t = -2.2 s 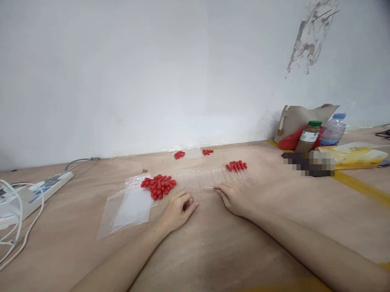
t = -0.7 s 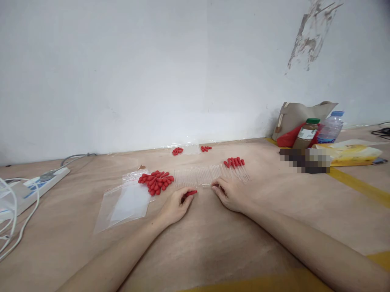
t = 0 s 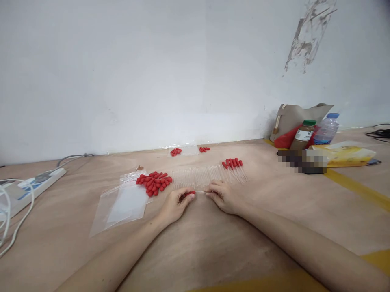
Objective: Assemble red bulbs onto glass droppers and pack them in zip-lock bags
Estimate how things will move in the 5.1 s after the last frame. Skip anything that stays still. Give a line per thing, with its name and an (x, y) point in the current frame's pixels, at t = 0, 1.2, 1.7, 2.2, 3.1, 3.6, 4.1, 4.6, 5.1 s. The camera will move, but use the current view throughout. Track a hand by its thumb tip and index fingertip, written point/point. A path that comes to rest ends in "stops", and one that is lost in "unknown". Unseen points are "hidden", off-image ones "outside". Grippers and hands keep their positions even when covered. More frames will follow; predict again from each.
clear glass dropper tube: (202, 192) (200, 198) (232, 165) (229, 172) (228, 173) hidden hidden hidden hidden
red rubber bulb: (190, 193) (190, 199) (227, 156) (224, 165) stops
clear glass dropper tube: hidden hidden hidden hidden hidden hidden (225, 169) (203, 198) (203, 197)
left hand: (195, 195)/(197, 196) (195, 201)/(199, 199) (190, 200)/(194, 193) (190, 200)/(193, 198) (191, 200)/(193, 200) (191, 200)/(193, 200) (188, 197)/(190, 197) (173, 180)/(173, 180) (176, 181)/(178, 181)
right hand: (208, 193)/(206, 195) (203, 198)/(202, 201) (230, 165)/(232, 172) (228, 168)/(231, 175) (230, 169)/(233, 173) (226, 172)/(229, 175) (224, 168)/(228, 172) (213, 197)/(215, 199) (213, 199)/(207, 199)

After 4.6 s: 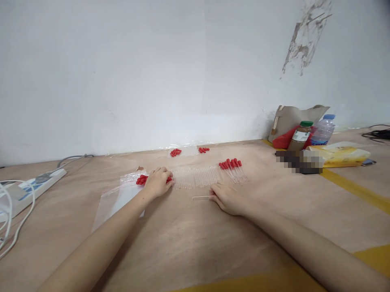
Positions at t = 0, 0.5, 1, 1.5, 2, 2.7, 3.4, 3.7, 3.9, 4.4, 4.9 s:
clear glass dropper tube: (203, 197) (203, 196) (206, 190) (203, 194) (203, 198) (204, 202) (200, 202) (229, 167) (236, 164) (232, 170) hidden
red rubber bulb: hidden (173, 180) (187, 191) (190, 195) (191, 200) (193, 205) (189, 198) (221, 159) (232, 156) (228, 163) hidden
left hand: (173, 180)/(173, 180) (176, 181)/(178, 181) (190, 194)/(188, 190) (193, 198)/(196, 196) (195, 201)/(198, 203) (197, 205)/(200, 207) (192, 199)/(196, 193) (191, 201)/(195, 201) stops
right hand: (212, 196)/(214, 198) (212, 199)/(206, 198) (213, 192)/(210, 195) (211, 195)/(208, 198) (210, 197)/(206, 200) (211, 201)/(207, 204) (206, 203)/(206, 209) (230, 172)/(229, 177) (236, 164)/(234, 165) (233, 169)/(231, 167) (220, 169)/(222, 172)

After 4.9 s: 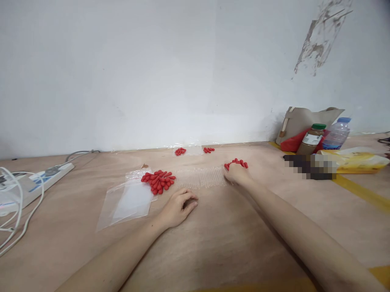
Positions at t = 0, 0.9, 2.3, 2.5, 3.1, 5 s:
clear glass dropper tube: hidden (212, 192) (206, 193) (205, 195) (205, 201) hidden
red rubber bulb: hidden hidden (192, 195) (192, 197) (194, 204) (231, 165)
left hand: (196, 203)/(199, 202) (171, 178)/(171, 176) (196, 199)/(196, 193) (196, 199)/(199, 197) (198, 205)/(202, 206) (191, 202)/(194, 200)
right hand: (226, 170)/(228, 173) (220, 195)/(212, 193) (213, 195)/(207, 194) (212, 197)/(207, 196) (213, 200)/(203, 200) (232, 169)/(231, 172)

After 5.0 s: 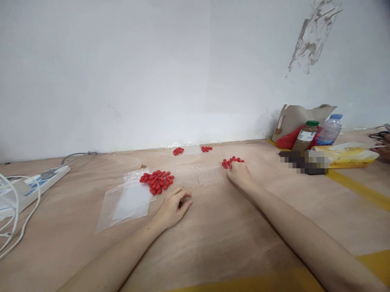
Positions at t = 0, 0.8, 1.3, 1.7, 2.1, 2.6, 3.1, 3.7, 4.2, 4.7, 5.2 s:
clear glass dropper tube: hidden hidden (216, 170) (204, 196) (206, 194) (203, 190) (200, 195) (201, 198) (201, 202) (201, 203) (213, 182)
red rubber bulb: hidden hidden hidden hidden hidden (181, 199) (188, 195) (188, 198) (189, 204) (189, 205) (202, 179)
left hand: (190, 201)/(192, 199) (190, 202)/(192, 204) (186, 196)/(185, 199) (168, 170)/(167, 171) (173, 168)/(170, 168) (191, 198)/(188, 198) (190, 196)/(193, 196) (192, 201)/(194, 200) (194, 206)/(196, 205) (194, 207)/(197, 204) (191, 205)/(193, 190)
right hand: (229, 167)/(229, 171) (223, 174)/(224, 175) (221, 175)/(222, 178) (214, 196)/(211, 200) (215, 195)/(212, 198) (214, 192)/(207, 192) (210, 196)/(205, 196) (209, 198)/(205, 200) (210, 199)/(205, 202) (206, 201)/(201, 204) (215, 190)/(214, 193)

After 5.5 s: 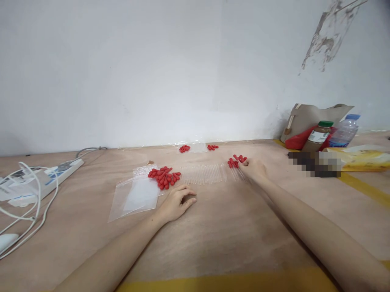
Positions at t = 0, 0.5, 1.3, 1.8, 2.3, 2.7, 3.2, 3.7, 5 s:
clear glass dropper tube: hidden hidden (228, 167) (217, 181) (216, 182) (212, 184) (209, 187) (208, 192) (207, 195)
left hand: (195, 199)/(198, 197) (195, 198)/(198, 196) (191, 190)/(192, 191) (166, 166)/(160, 167) unknown
right hand: (241, 164)/(243, 169) (236, 166)/(238, 170) (230, 168)/(233, 172) (225, 183)/(222, 184) (224, 184)/(218, 185) (219, 188)/(216, 189) (217, 190)/(213, 192) (215, 192)/(210, 195) (213, 196)/(212, 199)

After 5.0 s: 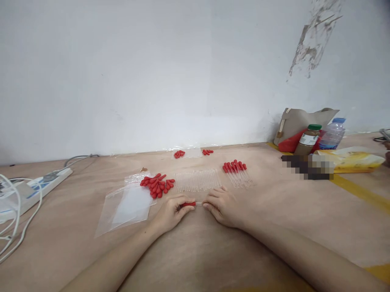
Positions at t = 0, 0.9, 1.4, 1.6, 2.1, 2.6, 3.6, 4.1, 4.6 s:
clear glass dropper tube: (201, 204) (226, 175) (223, 176) (223, 176) hidden hidden hidden hidden hidden
red rubber bulb: (190, 204) (222, 168) stops
clear glass dropper tube: hidden hidden hidden hidden hidden (215, 172) (205, 193) (200, 195) (200, 201)
red rubber bulb: hidden hidden hidden hidden hidden hidden (184, 191) (187, 197) (190, 204)
left hand: (194, 206)/(198, 204) (190, 208)/(194, 206) (191, 208)/(194, 207) (190, 208)/(194, 207) (190, 208)/(195, 207) (183, 193)/(182, 198) (186, 189)/(186, 189) (192, 199)/(195, 201) (193, 204)/(197, 207)
right hand: (207, 204)/(206, 207) (227, 173)/(230, 178) (223, 180)/(225, 185) (222, 181)/(225, 185) (222, 175)/(225, 177) (220, 176)/(220, 175) (214, 197)/(208, 198) (207, 197)/(203, 199) (208, 199)/(204, 203)

